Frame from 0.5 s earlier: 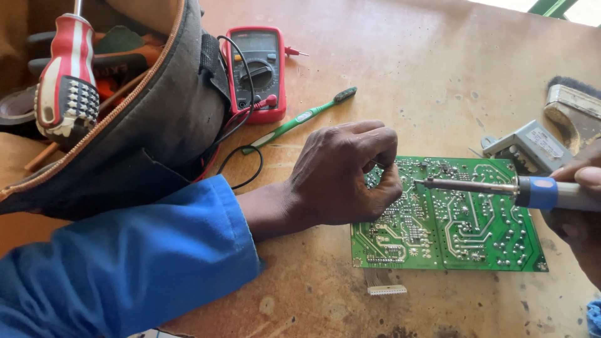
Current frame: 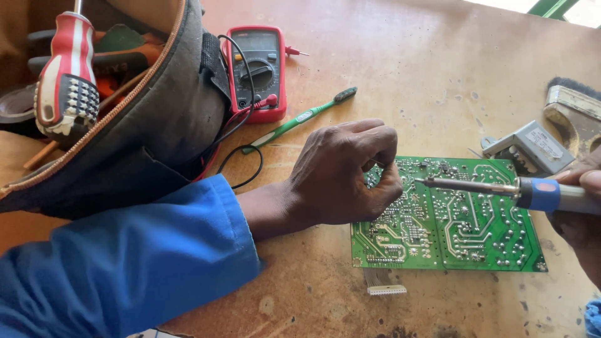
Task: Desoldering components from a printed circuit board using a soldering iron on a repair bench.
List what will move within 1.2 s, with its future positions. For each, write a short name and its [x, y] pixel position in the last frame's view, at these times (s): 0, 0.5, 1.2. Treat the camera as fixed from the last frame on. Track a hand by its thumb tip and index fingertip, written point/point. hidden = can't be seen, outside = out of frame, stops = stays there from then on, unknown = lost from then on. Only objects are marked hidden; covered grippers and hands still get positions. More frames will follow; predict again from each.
right hand: [582, 184]/[579, 175] [589, 202]/[582, 178] [568, 187]/[560, 187]

